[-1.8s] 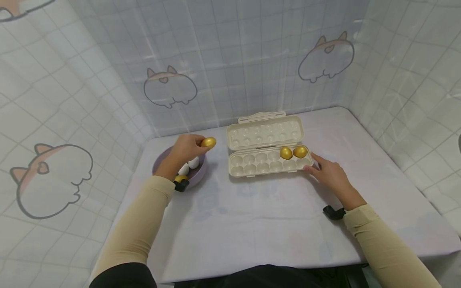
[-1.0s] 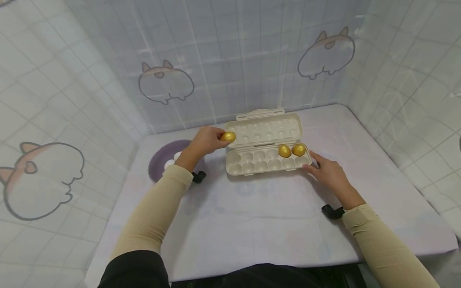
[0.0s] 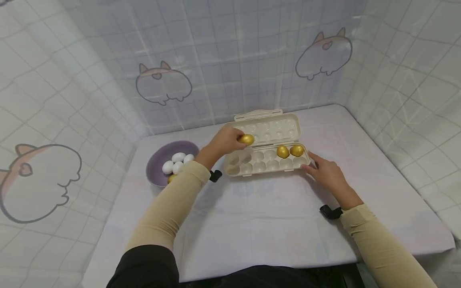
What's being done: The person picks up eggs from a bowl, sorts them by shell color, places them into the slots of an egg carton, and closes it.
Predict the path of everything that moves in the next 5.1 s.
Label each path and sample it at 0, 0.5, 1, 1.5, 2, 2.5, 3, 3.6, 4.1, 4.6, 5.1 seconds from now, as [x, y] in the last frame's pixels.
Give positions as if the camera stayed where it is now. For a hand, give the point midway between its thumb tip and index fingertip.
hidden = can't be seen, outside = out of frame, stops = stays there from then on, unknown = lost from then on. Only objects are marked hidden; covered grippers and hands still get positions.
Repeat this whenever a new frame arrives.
golden egg: [246, 139] [255, 143] [264, 147] [268, 152] stops
left hand: [237, 145] [246, 148] [255, 153] [260, 157] [261, 157] [262, 157] [261, 157] [240, 150] [209, 138] [176, 148] [169, 176]

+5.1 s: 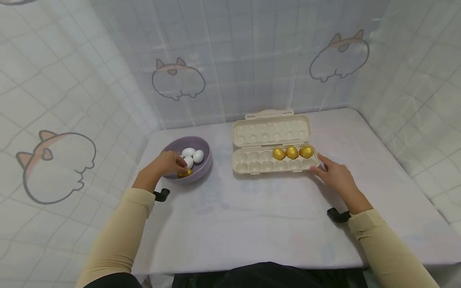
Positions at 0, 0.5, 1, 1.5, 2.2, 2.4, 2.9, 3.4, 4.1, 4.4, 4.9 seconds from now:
golden egg: [185, 173] [187, 171] [188, 168] [189, 155] [200, 145] [205, 143] [215, 140] [224, 139] [239, 141] [246, 143] [257, 147]
left hand: [180, 170] [182, 175] [181, 170] [183, 159] [194, 148] [199, 146] [209, 144] [219, 142] [234, 145] [240, 147] [249, 151]

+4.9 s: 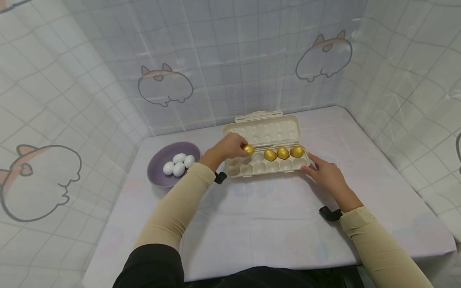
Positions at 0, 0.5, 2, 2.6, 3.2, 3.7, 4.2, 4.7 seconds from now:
golden egg: [248, 150] [255, 154] [258, 157] stops
white egg: [179, 158] [179, 158] [179, 158] [179, 158] [179, 158] [182, 165] [179, 159] [185, 147]
left hand: [240, 154] [249, 158] [241, 148] [189, 140] [173, 162] [177, 163] [175, 157] [181, 145]

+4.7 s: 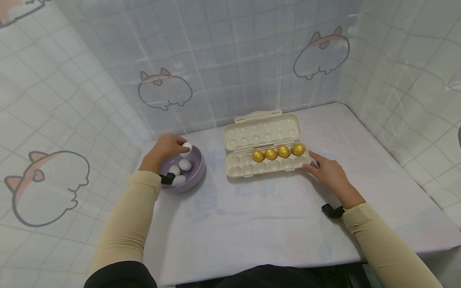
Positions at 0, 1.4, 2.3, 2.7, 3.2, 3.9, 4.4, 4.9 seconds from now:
white egg: [185, 149] [224, 135] [249, 133] [260, 132] [276, 138] [294, 147] [303, 155] [303, 157]
left hand: [181, 147] [220, 135] [247, 134] [258, 133] [274, 139] [293, 148] [302, 157] [303, 158]

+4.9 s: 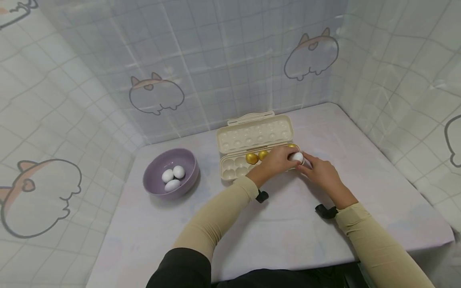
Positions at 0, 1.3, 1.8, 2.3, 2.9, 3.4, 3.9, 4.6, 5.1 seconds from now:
white egg: [179, 171] [179, 171] [179, 171] [179, 171] [180, 176] [181, 176] [180, 161] [196, 146] [210, 144]
left hand: [296, 159] [247, 138] [193, 137] [174, 163] [174, 176] [175, 176] [174, 161] [191, 146] [206, 145]

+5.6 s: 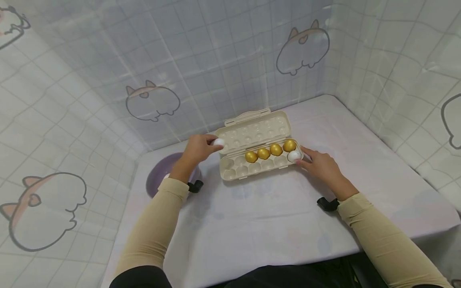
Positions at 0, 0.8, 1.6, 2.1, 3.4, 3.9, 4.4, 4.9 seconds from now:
white egg: [218, 143] [236, 142] [257, 144] [275, 152] [281, 157] [282, 156] [281, 158] [278, 159]
left hand: [215, 144] [233, 143] [254, 147] [272, 156] [280, 157] [279, 157] [277, 157] [248, 149]

